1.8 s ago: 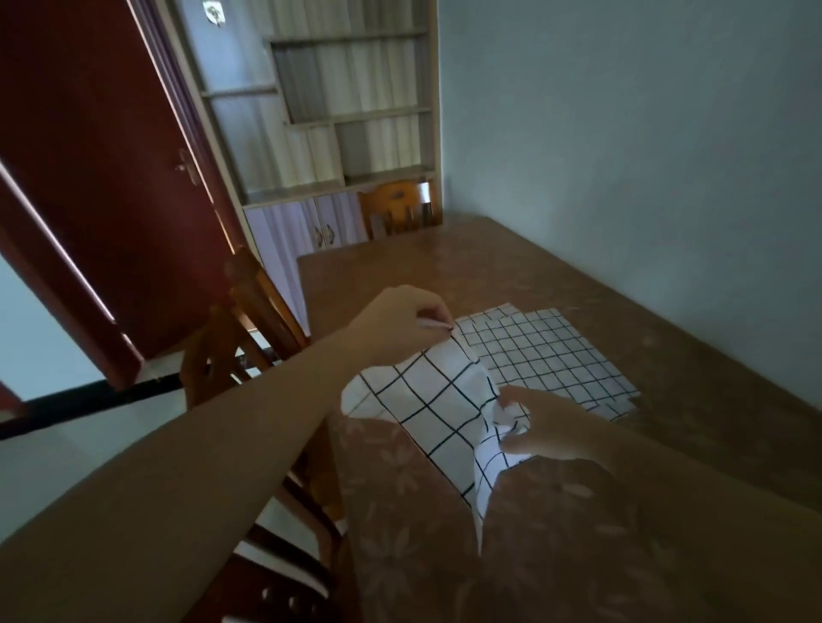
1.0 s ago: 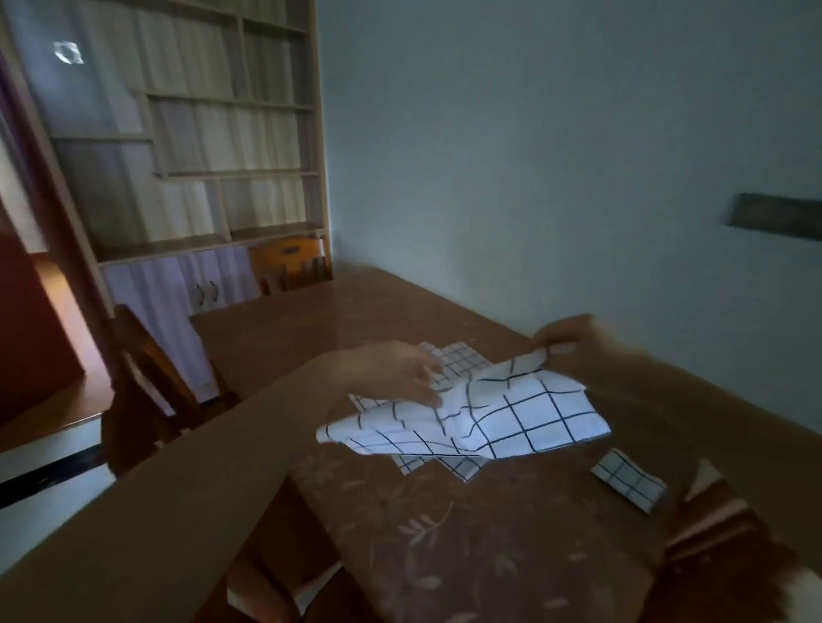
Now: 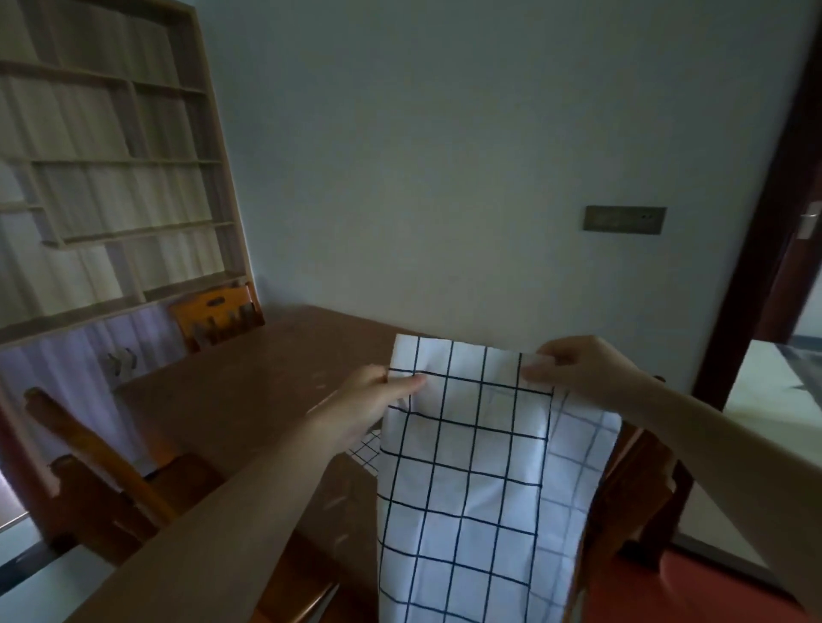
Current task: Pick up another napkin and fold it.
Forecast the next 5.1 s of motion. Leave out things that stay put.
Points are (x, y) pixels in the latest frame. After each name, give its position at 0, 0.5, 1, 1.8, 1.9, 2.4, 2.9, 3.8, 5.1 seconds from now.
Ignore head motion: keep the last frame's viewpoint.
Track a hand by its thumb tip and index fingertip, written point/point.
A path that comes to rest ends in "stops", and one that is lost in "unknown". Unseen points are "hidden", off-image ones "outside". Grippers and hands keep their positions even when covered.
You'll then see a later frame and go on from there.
white checkered napkin: (478, 475) (360, 444) (359, 424) (385, 434) (383, 437) (391, 452) (330, 463) (344, 484) (310, 484)
left hand: (425, 369)/(415, 391) (331, 362)/(333, 376) (303, 348)/(321, 353) (323, 340)/(325, 372) (323, 346)/(315, 370) (318, 336)/(339, 340) (357, 341)/(355, 353) (325, 379)/(334, 388) (298, 331)/(303, 355)
right hand: (516, 369)/(542, 383) (423, 345)/(427, 350) (414, 348)/(418, 350) (445, 332)/(439, 342) (449, 337)/(443, 349) (465, 339)/(468, 357) (372, 336)/(389, 308) (363, 309)/(371, 330) (382, 405)/(383, 406)

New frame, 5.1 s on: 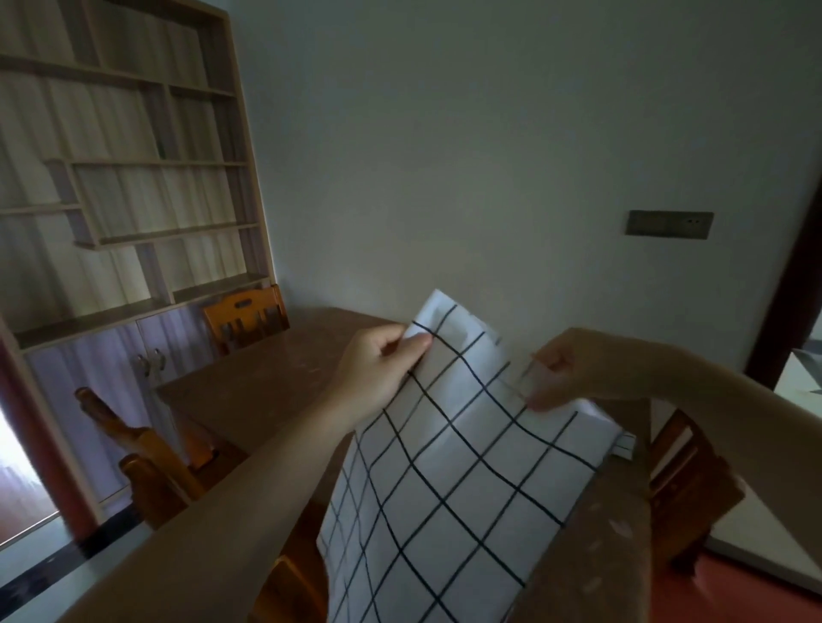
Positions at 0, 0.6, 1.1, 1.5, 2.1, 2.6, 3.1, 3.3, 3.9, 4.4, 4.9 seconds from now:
white checkered napkin: (456, 482) (475, 444) (491, 448) (496, 451) (490, 448) (501, 471) (515, 467) (537, 486) (498, 468) (502, 447) (488, 461)
left hand: (427, 332)/(425, 355) (416, 323)/(409, 352) (415, 324)/(419, 365) (413, 334)/(418, 344) (409, 322)/(416, 338) (440, 384)/(444, 383) (451, 403)/(424, 375) (452, 440)/(425, 377) (433, 411)/(433, 366) (418, 410)/(425, 389) (469, 387)/(471, 383)
right hand: (522, 405)/(527, 406) (545, 355)/(547, 363) (574, 317)/(564, 333) (582, 307)/(566, 330) (560, 374)/(586, 396) (558, 425)/(546, 412) (562, 405)/(558, 376) (568, 398)/(583, 363) (566, 416)/(553, 402) (574, 413)/(561, 406) (571, 454)/(560, 435)

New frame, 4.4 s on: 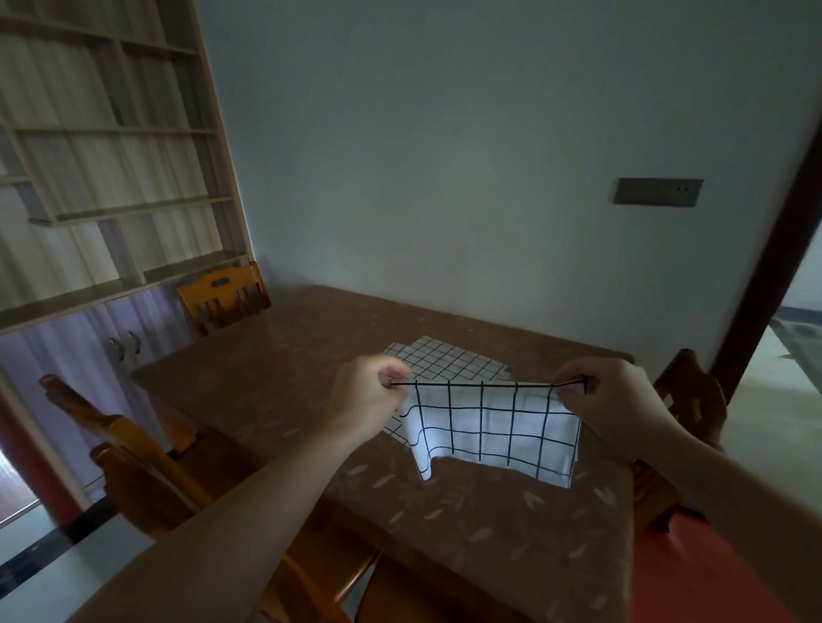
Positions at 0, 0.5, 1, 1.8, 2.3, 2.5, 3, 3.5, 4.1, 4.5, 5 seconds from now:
white checkered napkin: (491, 426) (477, 442) (504, 474) (451, 447) (465, 449) (491, 457) (503, 464) (482, 430) (500, 425) (521, 411) (518, 415)
left hand: (403, 391)/(410, 369) (456, 366)/(458, 362) (462, 382)/(435, 400) (441, 356)/(424, 372) (444, 327)/(461, 333) (455, 338)/(472, 347) (484, 341)/(511, 344) (448, 334)/(466, 334) (434, 305)/(442, 323) (471, 358)/(483, 365) (475, 385)/(472, 384)
right hand: (566, 390)/(552, 383) (562, 431)/(550, 412) (503, 378)/(509, 401) (500, 366)/(495, 338) (477, 340)/(474, 339) (470, 338)/(468, 346) (474, 333)/(484, 352) (516, 371)/(526, 376) (580, 321)/(575, 303) (598, 299)/(577, 313) (579, 416)/(563, 410)

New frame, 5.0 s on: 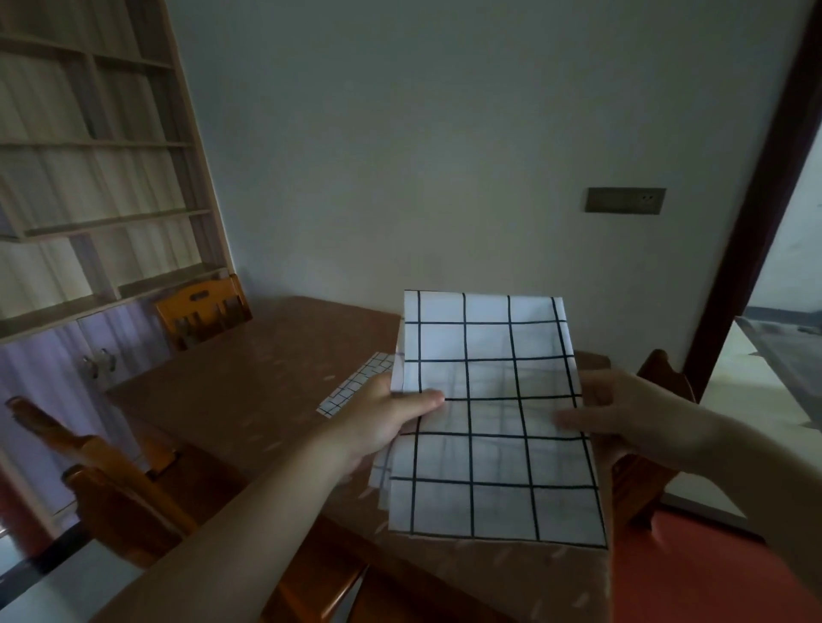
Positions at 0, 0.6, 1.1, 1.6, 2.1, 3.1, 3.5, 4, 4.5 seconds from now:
white checkered napkin: (491, 417) (514, 435) (505, 410) (512, 453) (483, 415) (480, 385) (497, 406) (498, 415) (492, 398)
left hand: (449, 390)/(447, 390) (428, 379)/(455, 365) (455, 409)/(453, 394) (467, 398)/(470, 380) (453, 328)/(455, 338) (452, 372)/(423, 412) (465, 381)/(439, 419) (453, 376)/(469, 371) (470, 387)/(474, 399)
right hand: (547, 416)/(533, 411) (577, 392)/(582, 406) (576, 385)/(589, 397) (497, 362)/(496, 372) (515, 323)/(515, 354) (500, 420)/(502, 449) (518, 401)/(529, 442) (553, 394)/(535, 408) (551, 379)/(515, 378)

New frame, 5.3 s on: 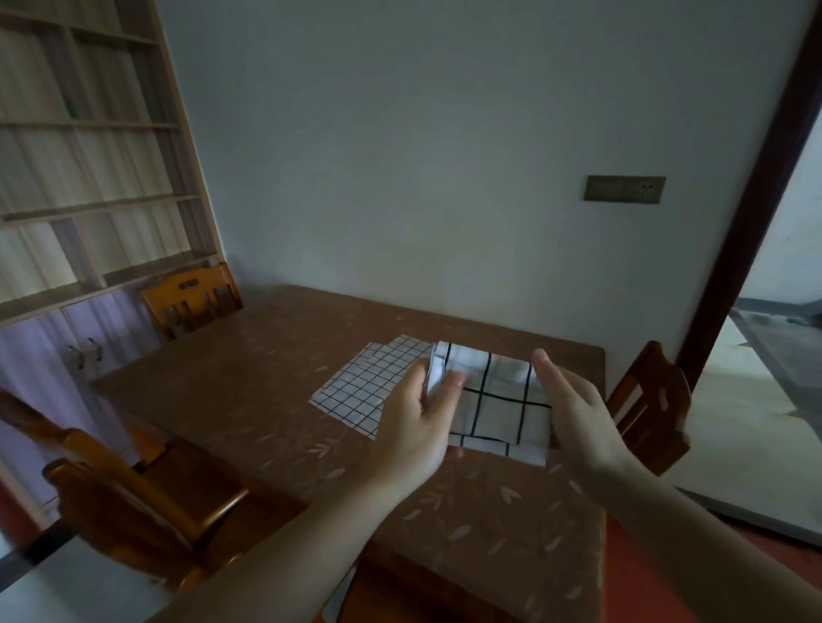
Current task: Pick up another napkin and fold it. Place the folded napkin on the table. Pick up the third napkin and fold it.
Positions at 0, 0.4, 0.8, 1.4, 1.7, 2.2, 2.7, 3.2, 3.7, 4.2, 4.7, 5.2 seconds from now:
white checkered napkin: (495, 402) (490, 422) (488, 438) (501, 465) (496, 506) (466, 561) (465, 522) (463, 533) stops
white checkered napkin: (372, 384) (372, 384) (372, 384) (372, 384) (372, 384) (372, 384) (372, 384) (372, 384) (372, 384) (372, 384) (394, 389) (370, 395)
left hand: (462, 369)/(467, 382) (474, 368)/(463, 350) (472, 381)/(464, 395) (488, 444)/(474, 445) (476, 497)/(462, 501) (435, 559)/(444, 571) (444, 520)/(439, 506) (432, 511)/(431, 501) (295, 404)/(303, 399) (346, 384)/(350, 379) (371, 389)/(378, 378) (346, 394)/(347, 392)
right hand: (530, 351)/(507, 390) (520, 354)/(517, 398) (514, 426)/(496, 413) (518, 378)/(537, 425) (520, 435)/(512, 466) (481, 594)/(468, 588) (481, 535)/(479, 527) (468, 525)/(477, 524) (372, 432)/(377, 431) (391, 403)/(403, 402) (404, 402)/(428, 393) (402, 409)/(400, 410)

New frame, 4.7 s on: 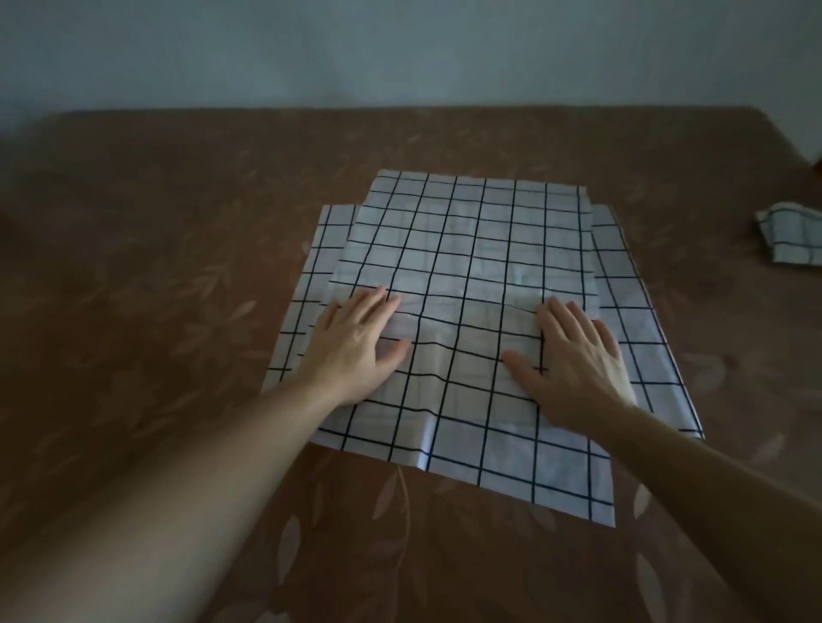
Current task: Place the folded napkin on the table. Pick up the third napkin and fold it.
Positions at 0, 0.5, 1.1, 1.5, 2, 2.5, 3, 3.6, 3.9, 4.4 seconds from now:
white checkered napkin: (462, 321) (452, 387) hidden hidden hidden hidden hidden hidden hidden hidden
left hand: (407, 339)/(396, 295) (359, 388)/(361, 384) unknown
right hand: (504, 350)/(538, 303) (549, 393)/(543, 397) unknown

